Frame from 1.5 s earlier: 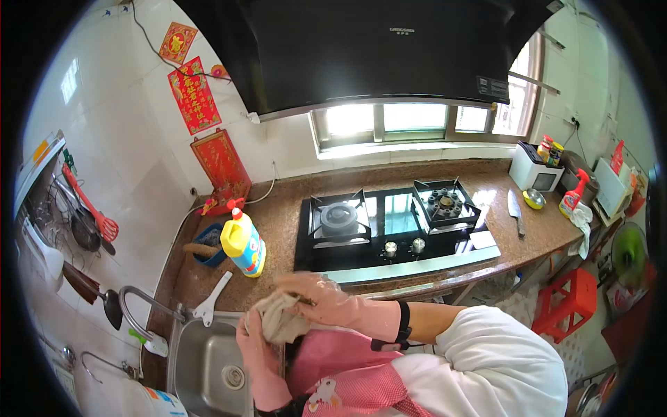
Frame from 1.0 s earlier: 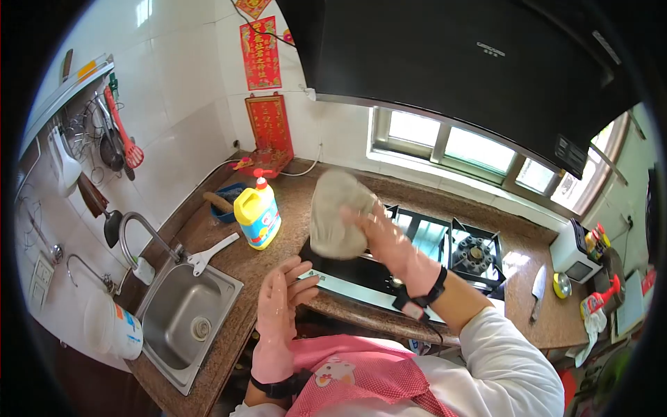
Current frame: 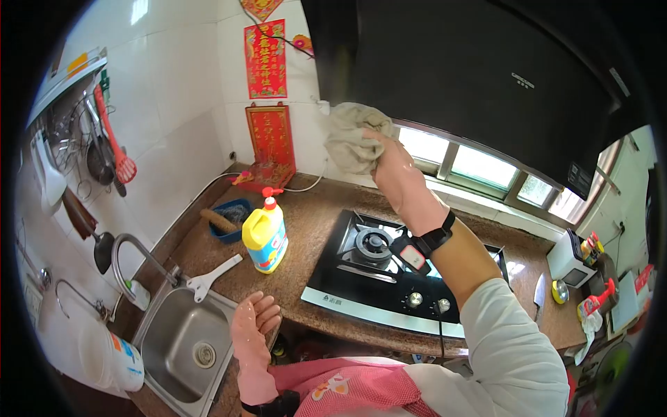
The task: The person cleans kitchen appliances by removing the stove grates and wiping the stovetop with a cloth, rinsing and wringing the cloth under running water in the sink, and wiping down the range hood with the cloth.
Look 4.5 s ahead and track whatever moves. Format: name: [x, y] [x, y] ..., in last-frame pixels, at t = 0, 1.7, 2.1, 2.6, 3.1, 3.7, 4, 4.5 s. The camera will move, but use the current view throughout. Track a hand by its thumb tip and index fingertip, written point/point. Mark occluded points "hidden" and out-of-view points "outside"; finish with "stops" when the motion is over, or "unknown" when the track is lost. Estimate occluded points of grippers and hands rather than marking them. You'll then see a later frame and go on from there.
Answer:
beige cleaning cloth: [356, 138] [602, 204] [600, 160] [595, 195] [601, 163] [614, 192] [615, 125] [619, 128]
left hand: [243, 302]/[257, 296] [453, 279]/[447, 276] [499, 279]/[489, 276] [524, 275]/[512, 273] [504, 284]/[491, 284] [488, 303]/[479, 300] [473, 311]/[462, 309] [467, 308]/[459, 305]
right hand: [378, 163]/[369, 136] [602, 216]/[605, 205] [598, 167]/[600, 155] [591, 203]/[601, 185] [594, 170]/[609, 157] [619, 201]/[616, 175] [614, 132]/[623, 120] [617, 144]/[628, 126]

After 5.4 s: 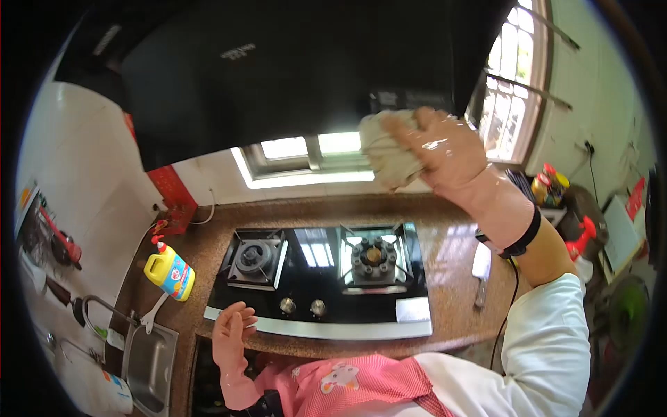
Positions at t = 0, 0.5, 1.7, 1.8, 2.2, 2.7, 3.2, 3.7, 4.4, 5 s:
beige cleaning cloth: [392, 148] [525, 263] hidden hidden hidden hidden hidden hidden [519, 287] [519, 283]
black glass range hood flap: [271, 68] [271, 68] [246, 10] [246, 11] [236, 14] [252, 16] [248, 26] [269, 3] [252, 54] [268, 52]
left hand: [236, 313]/[240, 305] [265, 274]/[270, 270] [301, 130]/[299, 146] [300, 131]/[299, 145] [288, 135]/[295, 141] [301, 134]/[317, 135] [302, 125]/[315, 126] [308, 96]/[316, 102] [314, 81]/[318, 89] [321, 78]/[322, 94]
right hand: [420, 156]/[393, 116] [521, 267]/[536, 245] [516, 257]/[513, 255] [514, 257]/[512, 254] [512, 257]/[509, 254] [510, 258]/[509, 255] [508, 258]/[507, 253] [508, 260]/[508, 255] [520, 286]/[525, 276] [519, 284]/[529, 273]

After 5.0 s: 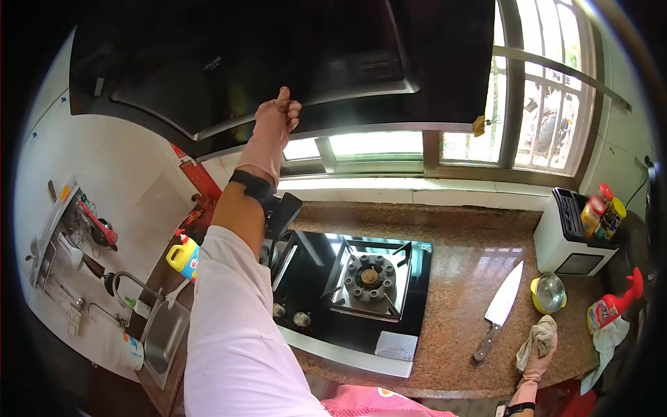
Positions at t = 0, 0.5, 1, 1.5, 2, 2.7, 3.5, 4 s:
beige cleaning cloth: [538, 340] [538, 341] [559, 352] [315, 358] [228, 314] [194, 29] [198, 118] [339, 82]
left hand: [287, 85]/[291, 101] [282, 92]/[290, 109] [310, 248]/[311, 248] [327, 381]/[328, 351] [250, 352]/[263, 327] [201, 321]/[207, 318] [185, 307]/[192, 303] [207, 311]/[211, 306]
right hand: [537, 341]/[553, 330] [538, 341]/[555, 331] [560, 353]/[572, 347] [327, 382]/[335, 337] [233, 350]/[197, 303] [196, 48]/[193, 12] [212, 127]/[194, 129] [359, 99]/[325, 78]

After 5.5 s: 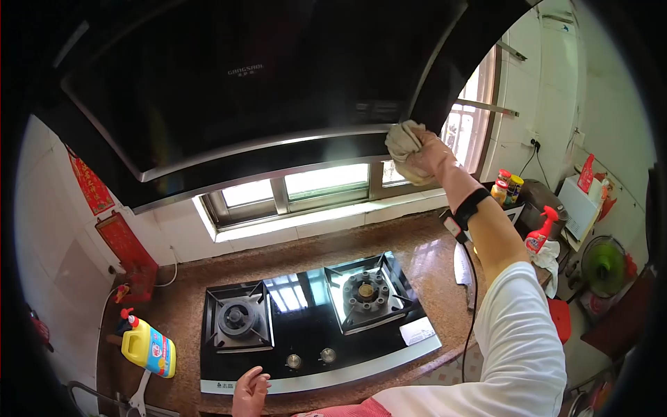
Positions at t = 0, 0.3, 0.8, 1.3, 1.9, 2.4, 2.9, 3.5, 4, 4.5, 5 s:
beige cleaning cloth: [406, 149] [370, 226] [342, 318] [343, 331] [417, 228] [463, 165] [457, 173] [441, 128] [435, 142] [425, 144] [497, 142]
left hand: [261, 379]/[258, 370] [279, 351]/[282, 333] [310, 319]/[316, 296] [312, 311]/[346, 301] [375, 269]/[393, 264] [419, 202]/[430, 202] [425, 195]/[431, 187] [432, 207]/[411, 161] [401, 169]/[396, 149] [383, 179]/[382, 157] [465, 166]/[464, 159]
right hand: [409, 157]/[414, 134] [373, 241]/[368, 202] [375, 297]/[363, 285] [404, 290]/[404, 282] [486, 108]/[476, 107] [485, 26]/[477, 14] [492, 71]/[488, 81] [461, 6]/outside outside [473, 13]/[459, 4] [477, 33]/[463, 3]

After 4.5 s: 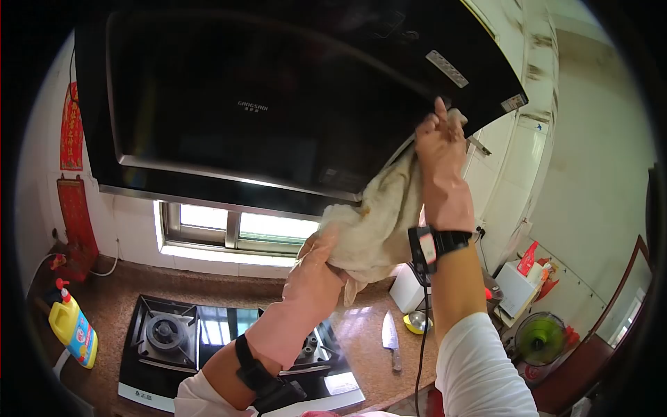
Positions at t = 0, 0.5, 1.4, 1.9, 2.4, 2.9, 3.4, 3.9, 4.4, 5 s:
beige cleaning cloth: [379, 217] [440, 225] [435, 227] [397, 237] [392, 246] [365, 255] [343, 256] [326, 262] [287, 265] [168, 260]
left hand: [341, 237]/[342, 220] [408, 239]/[409, 235] [402, 233]/[408, 235] [360, 239]/[368, 240] [350, 248]/[359, 249] [341, 256]/[343, 256] [335, 262]/[336, 261] [311, 262]/[314, 261] [267, 271]/[270, 265] [138, 277]/[147, 270]
right hand: [452, 116]/[444, 106] [450, 132]/[448, 103] [431, 115]/[452, 114] [395, 151]/[412, 151] [391, 170]/[400, 167] [364, 198]/[365, 193] [361, 203]/[362, 193] [344, 202]/[344, 200] [296, 200]/[302, 188] [175, 185]/[186, 167]

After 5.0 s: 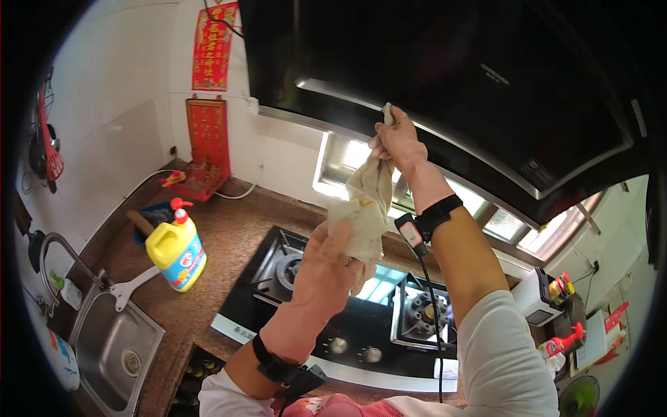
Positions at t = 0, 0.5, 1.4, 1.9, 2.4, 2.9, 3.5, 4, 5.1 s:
beige cleaning cloth: [364, 208] [256, 180] [220, 166] [209, 138] [171, 87] [190, 70] [509, 137] [580, 216] [520, 345]
left hand: [340, 226]/[344, 217] [215, 200]/[226, 195] [163, 187]/[181, 179] [140, 177]/[171, 159] [100, 159]/[134, 134] [106, 150]/[153, 113] [376, 172]/[412, 148] [547, 243]/[548, 223] [492, 334]/[500, 306]
right hand: [378, 125]/[389, 109] [285, 96]/[305, 83] [265, 65]/[283, 61] [259, 20]/[294, 16] outside outside [590, 37]/[584, 31] [636, 130]/[631, 120] [584, 285]/[574, 283]

